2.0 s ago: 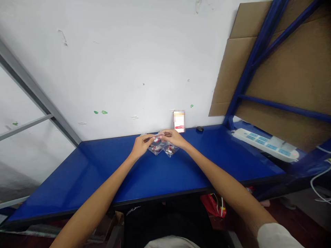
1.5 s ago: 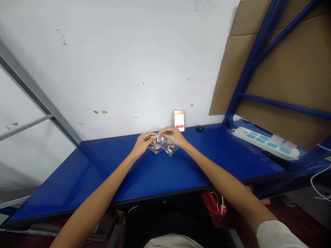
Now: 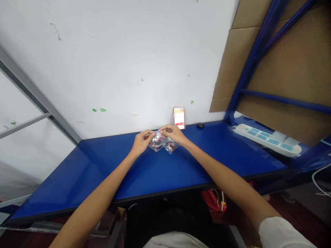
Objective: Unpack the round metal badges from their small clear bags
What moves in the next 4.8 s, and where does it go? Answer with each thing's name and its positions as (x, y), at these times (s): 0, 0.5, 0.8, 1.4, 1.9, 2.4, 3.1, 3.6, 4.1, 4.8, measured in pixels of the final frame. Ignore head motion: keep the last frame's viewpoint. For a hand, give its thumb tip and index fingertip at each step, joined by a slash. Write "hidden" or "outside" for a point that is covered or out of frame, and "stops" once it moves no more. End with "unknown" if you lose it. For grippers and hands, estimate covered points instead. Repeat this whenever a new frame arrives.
left hand: (156, 135)/(156, 135) (155, 134)/(156, 136) (154, 133)/(152, 141) (154, 133)/(153, 139) (157, 137)/(157, 139) (154, 135)/(155, 137) (152, 133)/(155, 131) stops

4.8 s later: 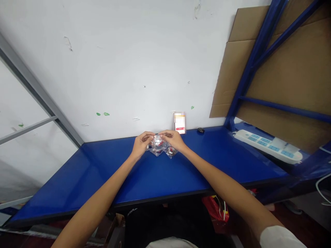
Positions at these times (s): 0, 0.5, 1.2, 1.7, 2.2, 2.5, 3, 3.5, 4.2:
small clear plastic badge bag: (157, 142) (157, 142) (158, 144) (158, 144) (159, 144) (159, 144) (158, 143) (146, 142) (144, 142)
round metal badge: (158, 143) (158, 144) (159, 145) (159, 144) (160, 143) (159, 144) (159, 144) (145, 146) (145, 147)
left hand: (154, 137)/(155, 135) (155, 137)/(155, 136) (158, 140)/(157, 140) (157, 140)/(157, 139) (155, 141)/(157, 140) (156, 140)/(157, 140) (157, 141)/(157, 138) (144, 135)/(145, 136) (145, 140)/(144, 143)
right hand: (161, 136)/(158, 135) (160, 138)/(158, 135) (159, 140)/(158, 137) (160, 139)/(159, 136) (161, 139)/(161, 140) (163, 140)/(160, 140) (159, 141)/(159, 139) (164, 134)/(163, 132) (167, 144)/(163, 141)

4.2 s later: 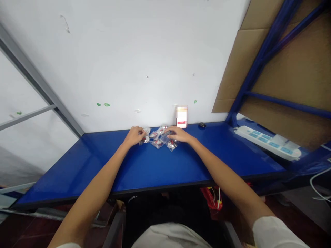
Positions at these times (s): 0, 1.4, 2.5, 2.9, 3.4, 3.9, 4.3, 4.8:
small clear plastic badge bag: (145, 134) (135, 132) stops
clear bag with round red metal badge: (172, 144) (171, 142) (165, 137) stops
left hand: (145, 133)/(144, 136) (149, 131)/(151, 133) (160, 133)/(161, 134) stops
right hand: (168, 137)/(164, 134) (168, 135)/(165, 131) (164, 130)/(163, 132) stops

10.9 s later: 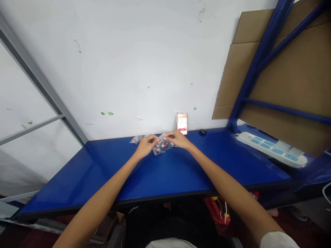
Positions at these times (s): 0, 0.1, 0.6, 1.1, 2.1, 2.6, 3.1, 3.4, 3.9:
right hand: (163, 139)/(163, 141) (163, 138)/(163, 141) (163, 138)/(164, 141) (164, 136)/(163, 138) (165, 137)/(164, 133) stops

